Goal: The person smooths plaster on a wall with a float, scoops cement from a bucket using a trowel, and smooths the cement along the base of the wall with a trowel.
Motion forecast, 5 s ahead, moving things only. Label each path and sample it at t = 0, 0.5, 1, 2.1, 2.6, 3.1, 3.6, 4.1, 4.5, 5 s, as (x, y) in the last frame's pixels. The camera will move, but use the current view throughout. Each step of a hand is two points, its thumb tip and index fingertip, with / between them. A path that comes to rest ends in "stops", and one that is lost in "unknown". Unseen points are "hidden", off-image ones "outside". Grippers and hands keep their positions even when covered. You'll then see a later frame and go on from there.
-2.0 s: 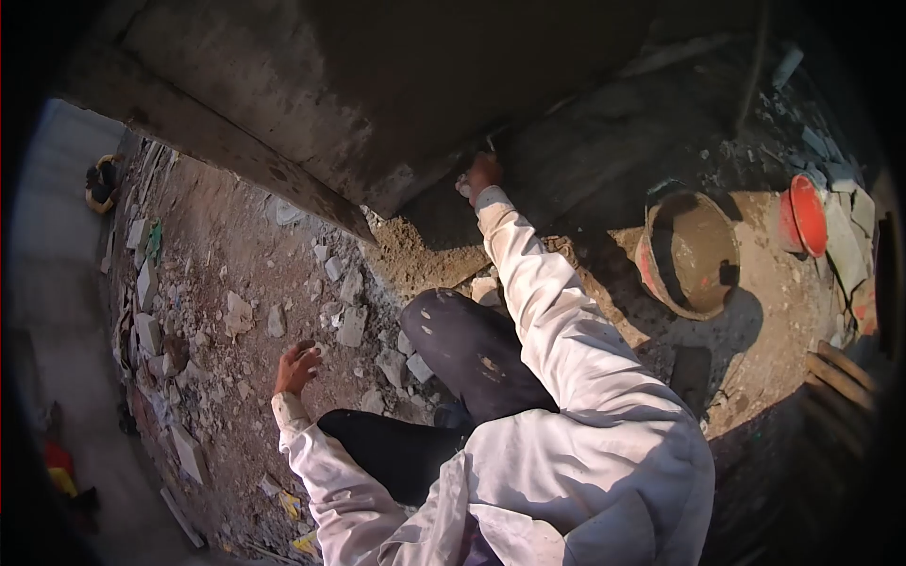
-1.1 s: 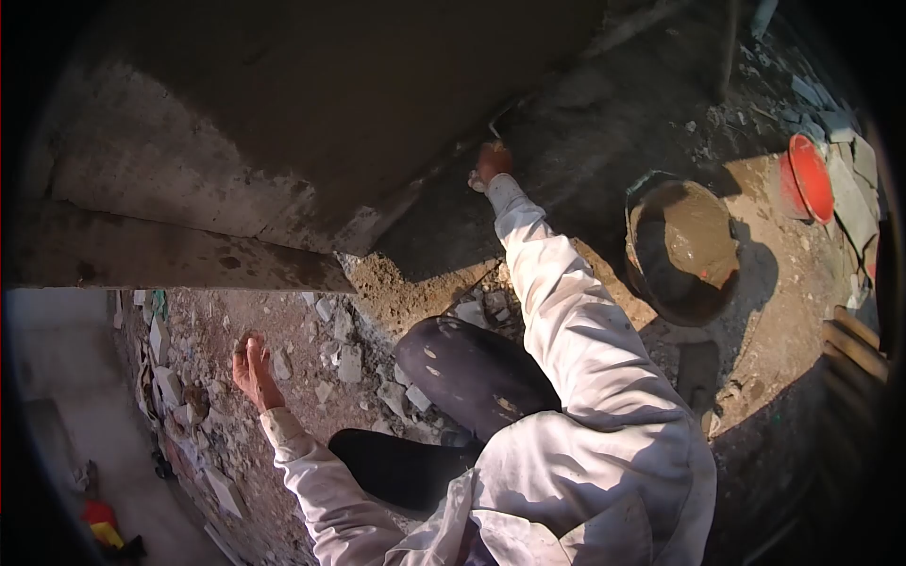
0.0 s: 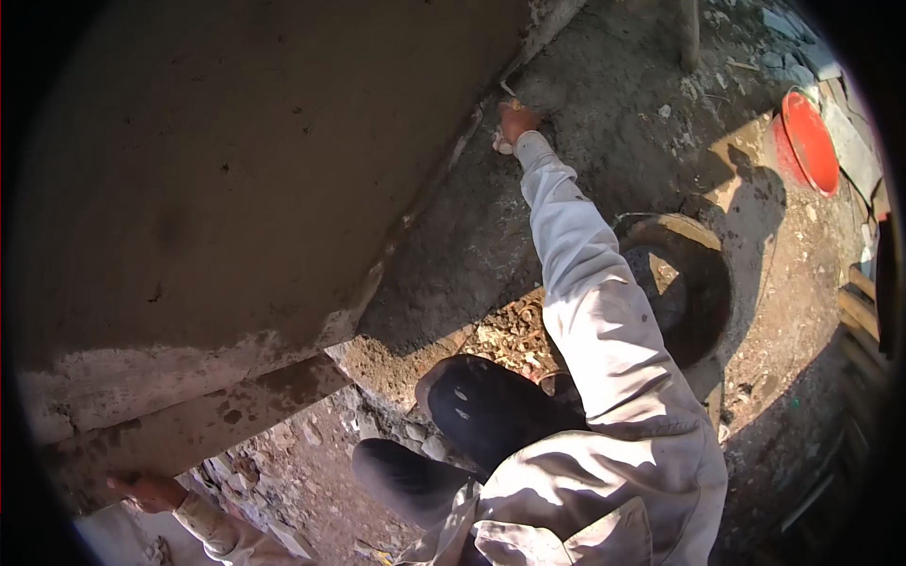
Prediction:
steel trowel with pale handle: (505, 88) (517, 235) (532, 146) (531, 157) (691, 328) (620, 271) (526, 144) (534, 96) (533, 113) (693, 331)
left hand: (110, 477)/(111, 469) (120, 471)/(112, 466) (110, 460)/(101, 456) (123, 474)/(114, 465) (122, 449)/(103, 452) (116, 467)/(108, 470) (128, 474)/(115, 475) (122, 478)/(114, 480) (132, 476)/(115, 471) (119, 467)/(112, 472)
right hand: (501, 112)/(508, 120) (500, 255)/(512, 254) (515, 159)/(518, 163) (515, 180)/(527, 172) (659, 365)/(676, 342) (607, 325)/(624, 300) (529, 145)/(528, 147) (521, 103)/(530, 106) (528, 129)/(536, 126) (684, 370)/(692, 348)

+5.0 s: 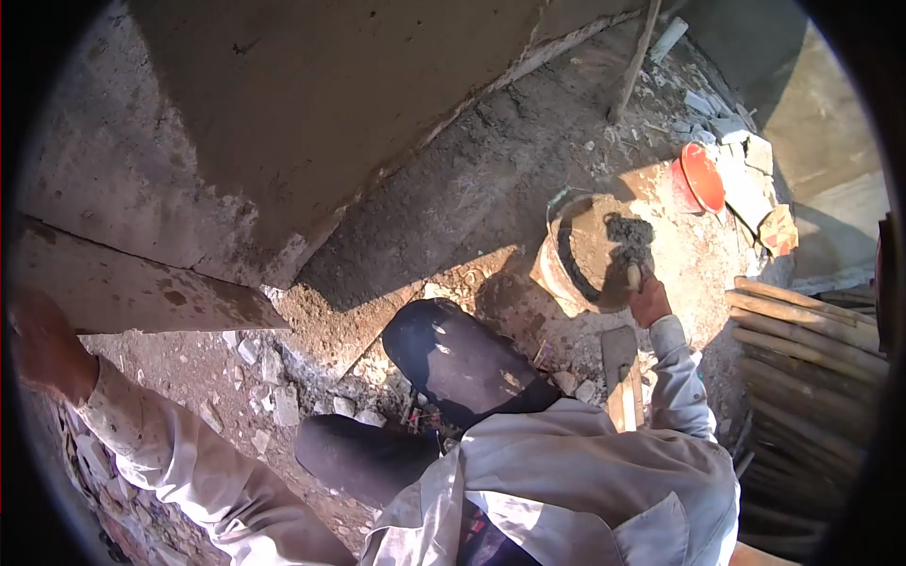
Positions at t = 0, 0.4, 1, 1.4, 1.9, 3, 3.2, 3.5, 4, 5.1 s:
steel trowel with pale handle: (631, 252) (535, 220) (455, 151) (462, 150) (609, 242) (450, 209) (517, 140) (499, 156) (496, 127) (438, 202)
right hand: (629, 281)/(631, 267) (536, 264)/(543, 253) (443, 158)/(445, 160) (450, 159)/(455, 158) (597, 268)/(603, 256) (451, 226)/(464, 209) (504, 164)/(519, 156) (501, 184)/(506, 178) (496, 155)/(503, 140) (429, 225)/(435, 216)

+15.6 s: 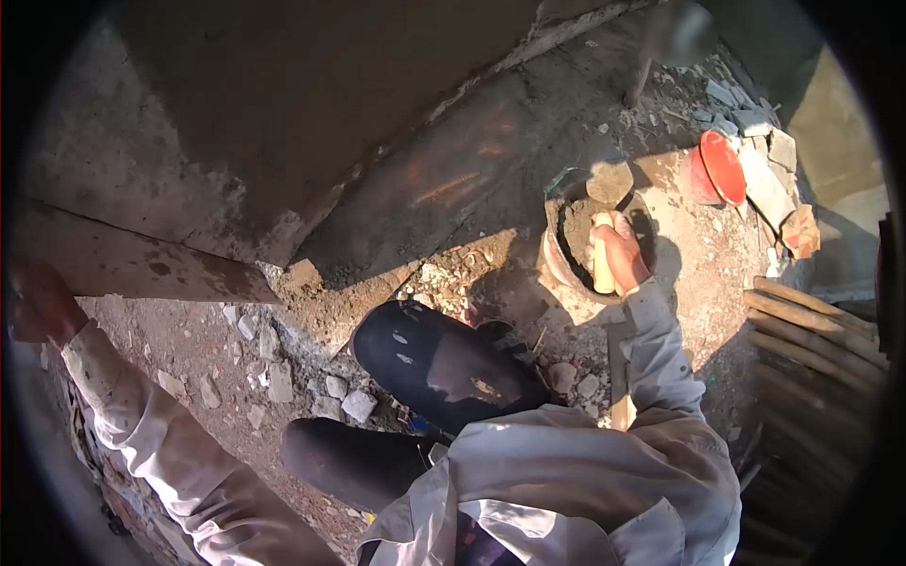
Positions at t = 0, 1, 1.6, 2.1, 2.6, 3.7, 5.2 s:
steel trowel with pale handle: (607, 200) (517, 104) (526, 78) (621, 258) (652, 177) (624, 92) (569, 65)
right hand: (597, 224)/(596, 222) (521, 100)/(518, 106) (523, 76)/(522, 82) (621, 273)/(643, 247) (643, 210)/(653, 205) (619, 108)/(629, 113) (582, 86)/(581, 76)

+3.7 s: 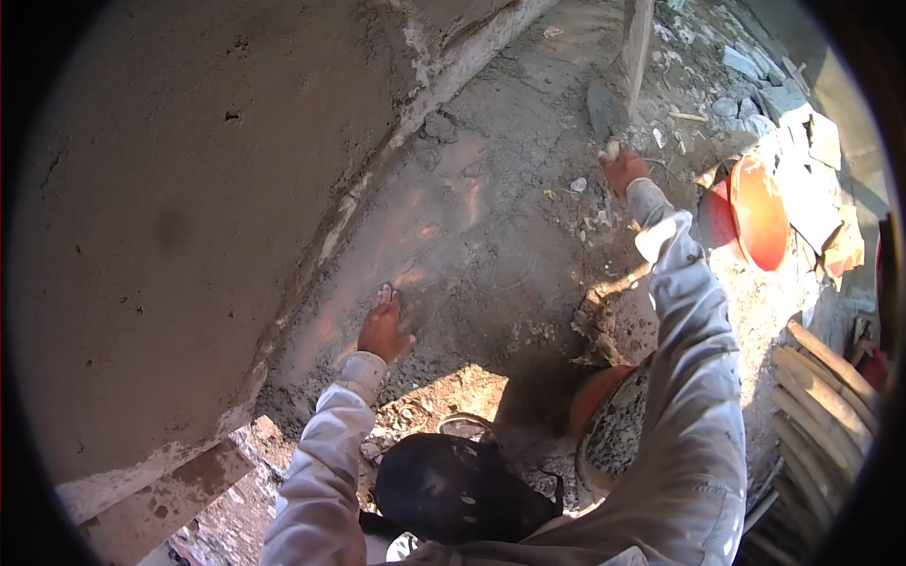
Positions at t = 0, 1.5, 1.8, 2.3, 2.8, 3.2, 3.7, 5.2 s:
steel trowel with pale handle: (606, 123) (509, 98) (483, 143) (492, 157) (479, 172) (434, 187) (482, 294) (475, 128)
left hand: (409, 337)/(394, 295) (408, 331)/(396, 283) (409, 328)/(400, 284) (369, 388)/(346, 372) (313, 441)/(303, 426) (243, 550)/(233, 541) (253, 510)/(244, 493) outside/(233, 561)
right hand: (598, 158)/(617, 157) (532, 135)/(532, 110) (503, 173)/(500, 147) (502, 206)/(514, 169) (481, 227)/(498, 196) (420, 215)/(429, 213) (451, 328)/(467, 320) (464, 174)/(478, 159)

